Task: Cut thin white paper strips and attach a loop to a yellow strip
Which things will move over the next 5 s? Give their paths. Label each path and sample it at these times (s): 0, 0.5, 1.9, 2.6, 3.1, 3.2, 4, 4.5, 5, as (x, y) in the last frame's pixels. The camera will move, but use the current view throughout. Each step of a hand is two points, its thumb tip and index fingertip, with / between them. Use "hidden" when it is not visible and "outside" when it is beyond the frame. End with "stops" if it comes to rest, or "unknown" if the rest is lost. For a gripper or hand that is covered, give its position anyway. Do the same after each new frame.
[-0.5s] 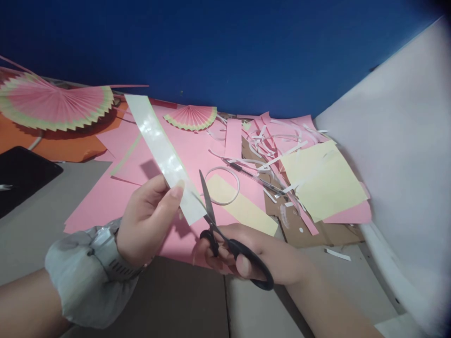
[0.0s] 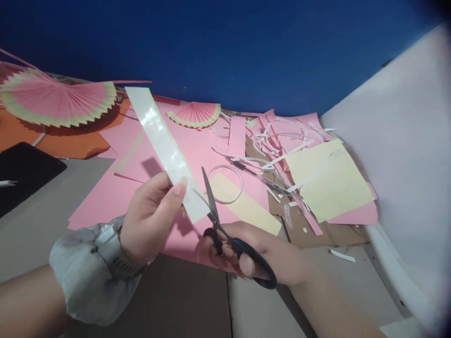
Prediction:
yellow paper strip with glossy white backing: (169, 154) (174, 143) (173, 144) (168, 144) (166, 142) (163, 137) (163, 137) (167, 138) (170, 141)
black-handled scissors: (223, 233) (222, 223) (219, 220) (216, 218) (215, 218) (215, 216) (214, 215) (214, 214) (212, 212)
left hand: (184, 183)/(195, 192) (203, 192)/(207, 206) (199, 190)/(201, 207) (197, 189)/(199, 206) (195, 190)/(197, 207) (195, 190)/(198, 206) (191, 187)/(195, 206) (192, 184)/(196, 203) (192, 183)/(196, 201)
right hand: (240, 265)/(217, 268) (226, 248)/(205, 246) (226, 249)/(206, 247) (223, 248)/(207, 247) (220, 245)/(216, 247) (218, 246)/(216, 246) (209, 243)/(218, 245) (207, 239)/(221, 245) (210, 235)/(221, 243)

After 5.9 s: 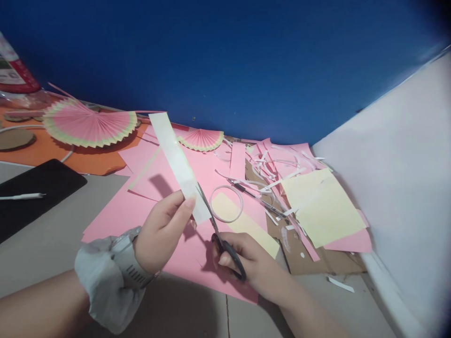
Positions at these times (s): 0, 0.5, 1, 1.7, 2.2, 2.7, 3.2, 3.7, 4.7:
yellow paper strip with glossy white backing: (180, 167) (180, 165) (180, 167) (181, 167) (182, 170) (192, 175) (188, 180) stops
left hand: (196, 196)/(206, 206) (196, 196)/(199, 215) (197, 197)/(197, 216) (196, 197)/(196, 217) (199, 197)/(199, 217) (207, 205)/(204, 228) (198, 199)/(201, 218) (197, 199)/(199, 217) (197, 199)/(197, 220)
right hand: (213, 254)/(227, 264) (213, 254)/(227, 264) (216, 255)/(224, 267) (219, 253)/(228, 267) (221, 258)/(220, 270) (221, 256)/(221, 266) (216, 257)/(228, 266) (217, 256)/(230, 266) (221, 256)/(233, 266)

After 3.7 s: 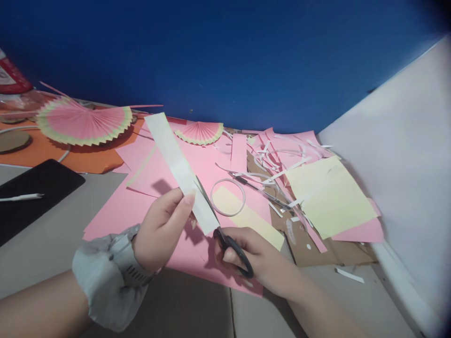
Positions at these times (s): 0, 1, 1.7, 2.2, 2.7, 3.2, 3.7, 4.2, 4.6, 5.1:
left hand: (194, 194)/(197, 213) (194, 194)/(195, 216) (199, 196)/(199, 220) (201, 197)/(200, 220) (199, 197)/(199, 220) (200, 197)/(200, 219) (198, 198)/(199, 220) (198, 197)/(203, 221) (197, 197)/(199, 221) (193, 194)/(196, 214)
right hand: (217, 252)/(231, 261) (220, 252)/(235, 261) (220, 256)/(230, 264) (220, 254)/(228, 263) (222, 257)/(221, 266) (220, 254)/(226, 264) (218, 253)/(228, 263) (215, 251)/(232, 261) (215, 252)/(231, 259) (215, 254)/(232, 263)

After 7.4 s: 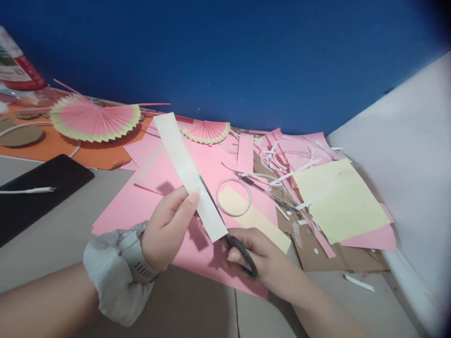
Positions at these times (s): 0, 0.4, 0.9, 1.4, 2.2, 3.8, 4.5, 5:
yellow paper strip with glossy white backing: (190, 176) (191, 178) (190, 179) (190, 179) hidden (212, 204) (219, 215) (221, 216)
black-handled scissors: (227, 233) (227, 233) (226, 234) (226, 234) (229, 237) hidden (239, 239) (239, 238)

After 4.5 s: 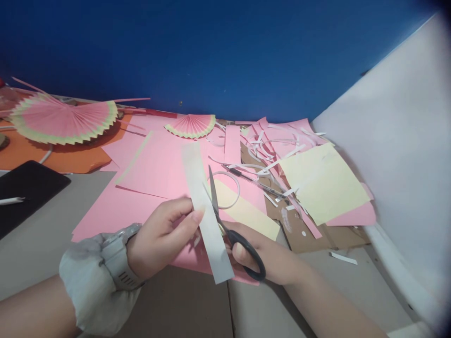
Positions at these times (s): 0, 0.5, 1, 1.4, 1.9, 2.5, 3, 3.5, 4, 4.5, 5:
black-handled scissors: (224, 230) (224, 230) (222, 227) (222, 225) (221, 224) (221, 222) (221, 222) (221, 219) (220, 217) (220, 221) (216, 225)
left hand: (206, 209)/(198, 235) (206, 210)/(198, 237) (206, 208)/(200, 236) (206, 208)/(201, 234) (205, 206)/(200, 232) (205, 205)/(201, 232) (206, 205)/(203, 231) (205, 204)/(202, 232) (204, 205)/(200, 232) (203, 207)/(200, 229) (195, 197)/(193, 222)
right hand: (232, 246)/(199, 237) (229, 245)/(199, 235) (227, 243)/(214, 255) (226, 243)/(203, 247) (226, 241)/(202, 244) (223, 238)/(212, 245) (221, 238)/(211, 248) (220, 238)/(213, 248) (220, 237)/(206, 246) (220, 240)/(215, 250) (215, 246)/(225, 252)

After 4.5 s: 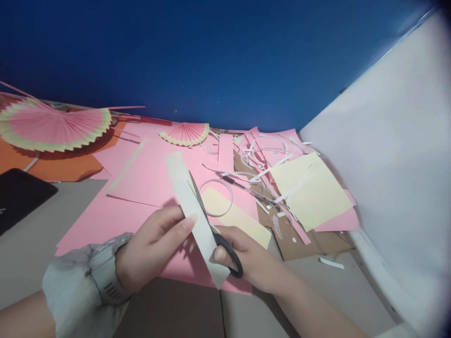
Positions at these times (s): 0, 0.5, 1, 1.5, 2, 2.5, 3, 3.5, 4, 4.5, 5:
left hand: (195, 216)/(192, 238) (187, 207)/(185, 232) stops
right hand: (211, 251)/(207, 260) (206, 257)/(216, 262) (205, 256)/(215, 263) (204, 257)/(217, 261) (204, 255)/(219, 260) stops

